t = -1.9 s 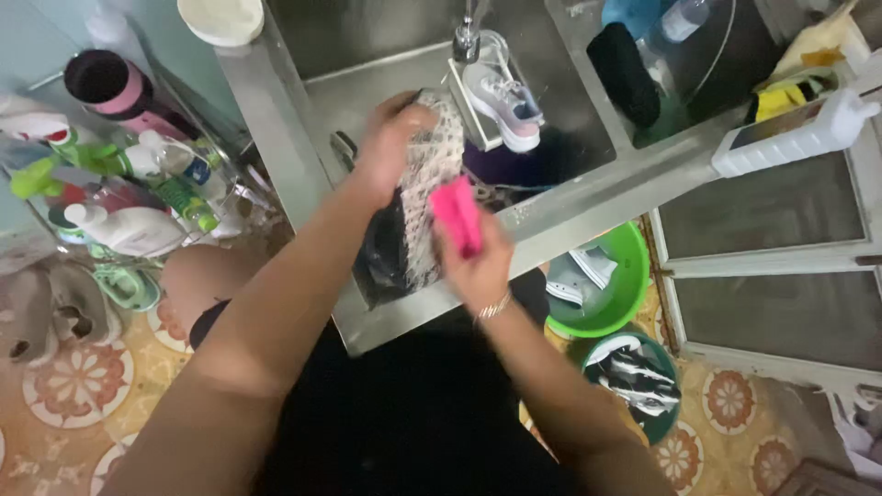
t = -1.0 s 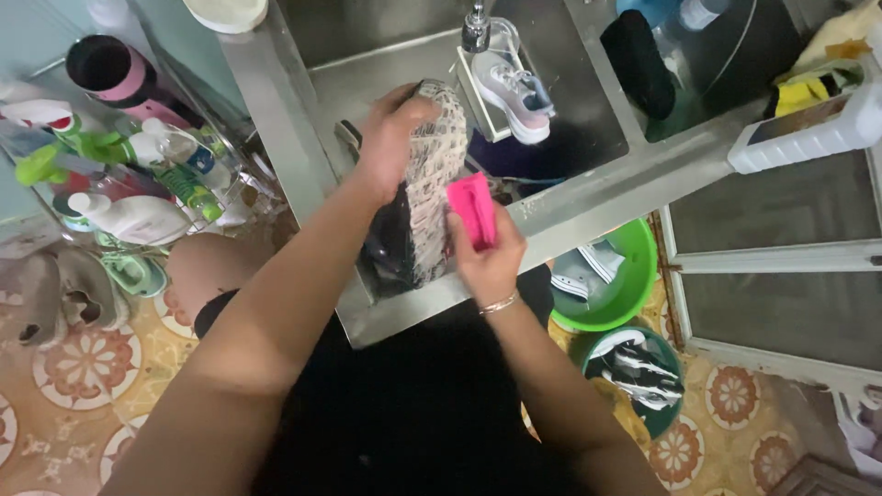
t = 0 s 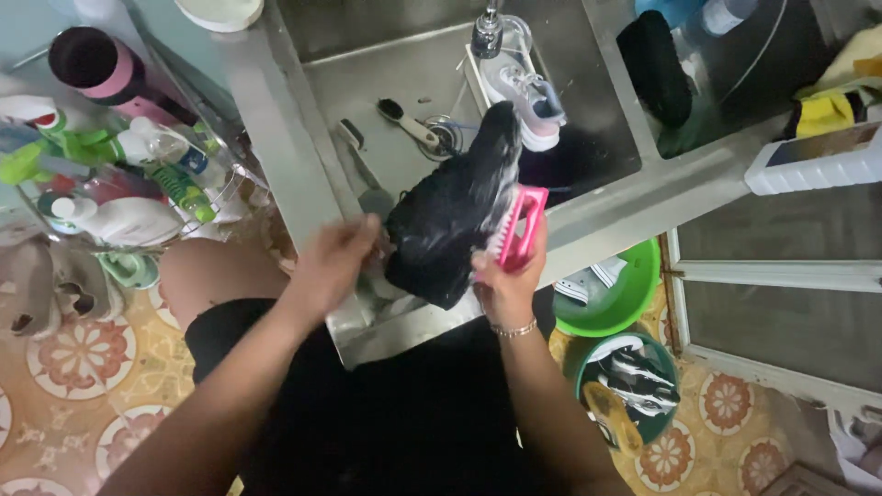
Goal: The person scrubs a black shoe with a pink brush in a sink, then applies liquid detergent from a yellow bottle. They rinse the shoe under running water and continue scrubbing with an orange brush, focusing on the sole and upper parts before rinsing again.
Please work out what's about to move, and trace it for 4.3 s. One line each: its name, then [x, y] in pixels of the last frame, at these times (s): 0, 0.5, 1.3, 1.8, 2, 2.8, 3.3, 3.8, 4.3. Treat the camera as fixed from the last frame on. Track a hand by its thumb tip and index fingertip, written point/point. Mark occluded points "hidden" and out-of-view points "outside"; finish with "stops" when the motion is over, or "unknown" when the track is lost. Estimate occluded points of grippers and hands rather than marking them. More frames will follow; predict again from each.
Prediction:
black shoe: [455, 209] [355, 217] [335, 157] [343, 171] [346, 177] [367, 197] [415, 233] stops
pink scrub brush: [518, 227] [448, 195] [456, 107] stops
wide black brush with handle: hidden hidden [458, 212] [431, 218] [411, 254] [517, 136] [434, 229] [498, 195] [461, 206]
left hand: [377, 223]/[381, 252] [283, 250]/[303, 230] [290, 166]/[322, 156] [297, 189]/[331, 173] [293, 183]/[338, 169] [403, 224]/[410, 194] [469, 294]/[464, 283] [465, 297]/[450, 271] [468, 300]/[471, 270]
right hand: [477, 261]/[530, 201] [435, 236]/[456, 161] [461, 192]/[467, 190] [459, 214]/[448, 209] [391, 229]/[374, 216] [537, 190]/[533, 160] [471, 258]/[479, 247] [521, 226]/[521, 222] [489, 247]/[490, 232]

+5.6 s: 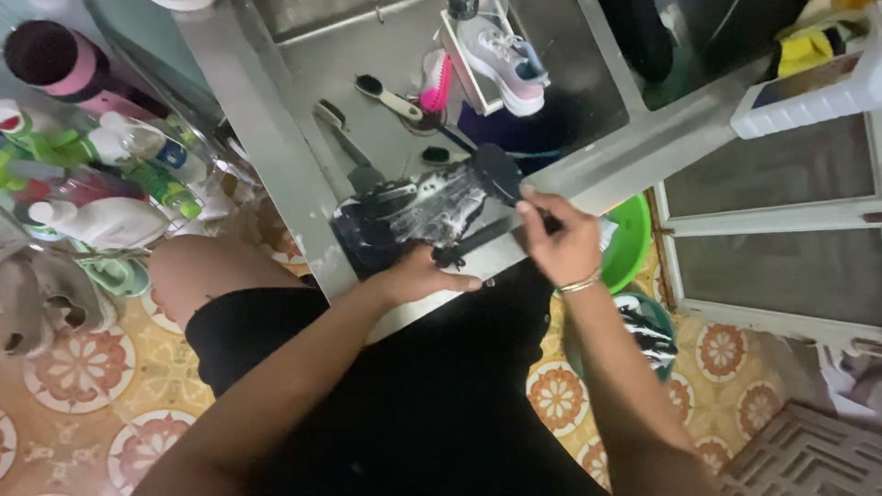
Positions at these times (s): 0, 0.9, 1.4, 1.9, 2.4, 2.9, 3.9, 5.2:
black shoe: [416, 214] [474, 195] [458, 194] [454, 188] [461, 195] [473, 197] [466, 193] [442, 182]
wide black brush with handle: [502, 176] [470, 213] [479, 199] [455, 246] [507, 174] [471, 199] [505, 181] [476, 152]
left hand: [475, 288]/[474, 252] [385, 183]/[453, 189] [376, 215]/[425, 238] [366, 187]/[453, 184] [371, 185]/[457, 181] [397, 193]/[456, 197] [405, 201]/[441, 199] [366, 176]/[444, 180]
right hand: [523, 202]/[527, 190] [497, 249]/[499, 230] [522, 226]/[523, 212] [493, 275]/[494, 258] [532, 217]/[537, 202] [512, 228]/[517, 214] [539, 220]/[546, 203] [502, 199]/[505, 180]

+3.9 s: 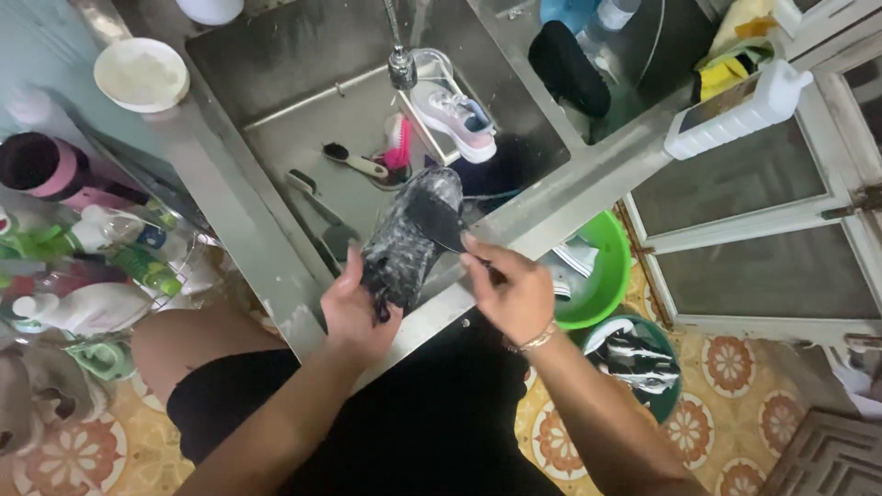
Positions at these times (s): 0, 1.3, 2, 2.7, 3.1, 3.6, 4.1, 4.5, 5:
black shoe: [411, 237] [379, 230] [374, 232] [321, 230] [318, 225] [320, 223] [366, 207] [393, 203] [395, 207]
wide black brush with handle: [437, 222] [403, 200] [398, 230] [402, 179] [400, 197] [399, 215] [384, 215] [375, 241] [403, 247]
left hand: [355, 251]/[390, 245] [309, 233]/[381, 228] [289, 219]/[363, 212] [215, 219]/[283, 193] [214, 209]/[294, 188] [223, 206]/[311, 192] [252, 206]/[358, 190] [285, 226]/[370, 222] [276, 211]/[384, 223]
right hand: [473, 252]/[477, 237] [433, 238]/[433, 221] [430, 258]/[431, 242] [425, 199]/[429, 184] [356, 257]/[347, 245] [413, 228]/[404, 212] [412, 247]/[416, 213] [421, 255]/[421, 232] [438, 277]/[436, 254]

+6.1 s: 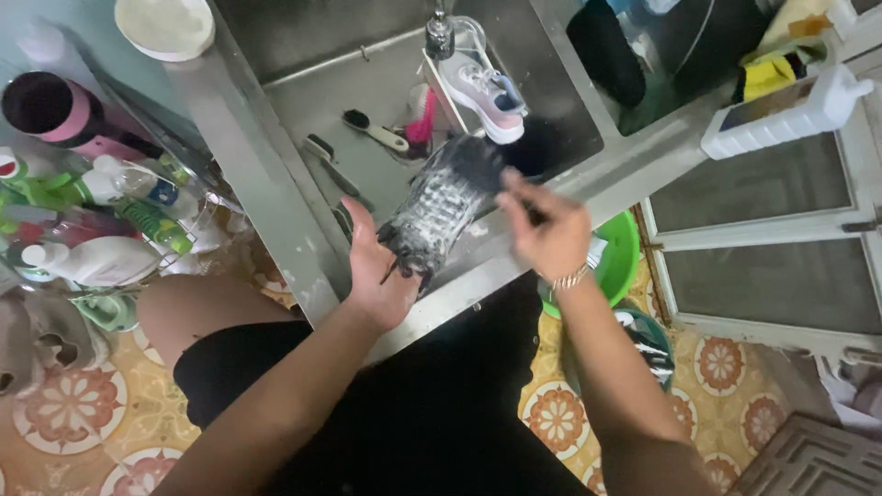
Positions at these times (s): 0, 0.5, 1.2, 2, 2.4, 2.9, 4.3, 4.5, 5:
black shoe: [438, 209] [438, 214] [440, 218] [399, 217] [401, 216] [397, 214] [375, 227] [404, 217] [435, 206]
wide black brush with handle: [482, 168] [452, 197] [458, 208] [411, 278] [421, 251] [446, 198] [431, 255] [415, 291] [512, 211]
left hand: [348, 196]/[436, 196] [366, 194]/[442, 192] [376, 216]/[421, 197] [298, 186]/[395, 180] [309, 184]/[400, 184] [317, 190]/[395, 191] [362, 293]/[367, 281] [416, 272]/[415, 229] [442, 246]/[446, 232]
right hand: [489, 212]/[494, 192] [490, 224]/[490, 205] [492, 237]/[498, 229] [438, 304]/[436, 283] [454, 288]/[455, 263] [470, 234]/[477, 213] [454, 285]/[461, 262] [450, 320]/[451, 295] [532, 247]/[548, 233]

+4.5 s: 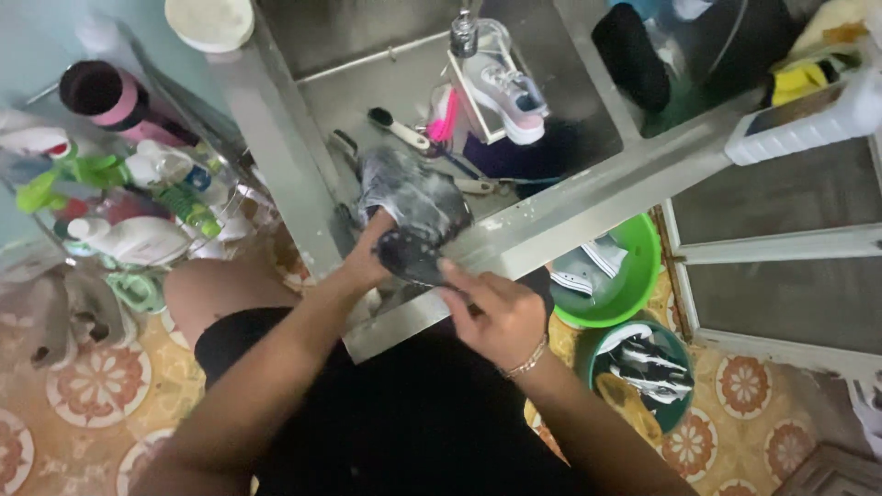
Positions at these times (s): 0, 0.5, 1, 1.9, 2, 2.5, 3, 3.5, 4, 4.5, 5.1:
black shoe: [411, 200] [442, 193] [451, 170] [450, 175] [450, 180] [454, 166] [442, 180] [433, 183] [460, 185] [477, 148] [495, 141]
wide black brush with handle: [412, 259] [509, 184] [470, 189] [515, 199] [518, 181] [480, 197] [507, 203] [537, 179] [526, 185] [514, 191] [511, 202]
left hand: [419, 254]/[420, 212] [447, 232]/[451, 219] [470, 229]/[483, 201] [438, 189]/[458, 175] [434, 184]/[456, 174] [462, 227]/[466, 227] [455, 228]/[464, 192] [451, 234]/[450, 198] [435, 256]/[445, 200] [431, 219]/[439, 212] [442, 200]/[454, 170]
right hand: [445, 290]/[446, 264] [528, 222]/[543, 206] [486, 229]/[506, 207] [538, 230]/[549, 207] [542, 216]/[555, 192] [503, 241]/[517, 218] [535, 239]/[544, 216] [553, 218]/[564, 201] [544, 212]/[506, 214] [473, 221]/[490, 173] [462, 227]/[496, 168]

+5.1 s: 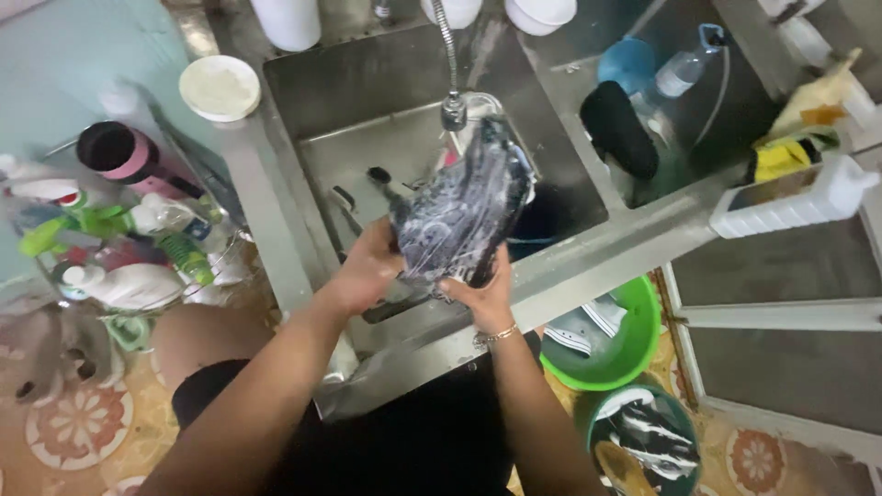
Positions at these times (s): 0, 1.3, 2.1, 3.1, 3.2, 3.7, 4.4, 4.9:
black shoe: [466, 207] [553, 174] [444, 229] hidden hidden [439, 226] stops
wide black brush with handle: [485, 262] [422, 223] hidden hidden hidden hidden [382, 186] [382, 186]
yellow detergent bottle: hidden hidden [157, 355] [157, 355] [157, 355] [183, 335] [140, 387] [84, 363]
left hand: [416, 258]/[429, 231] [380, 233]/[391, 207] [47, 434]/[47, 424] [215, 372]/[207, 361] [218, 374]/[203, 353] [207, 375]/[206, 379] [98, 473]/[93, 478] [115, 483]/[155, 417]
right hand: [437, 284]/[471, 229] [540, 207]/[568, 198] [453, 265]/[473, 231] [287, 257]/[296, 185] [271, 257]/[272, 182] [237, 222]/[256, 137] [244, 221]/[275, 145] [277, 366]/[202, 213]

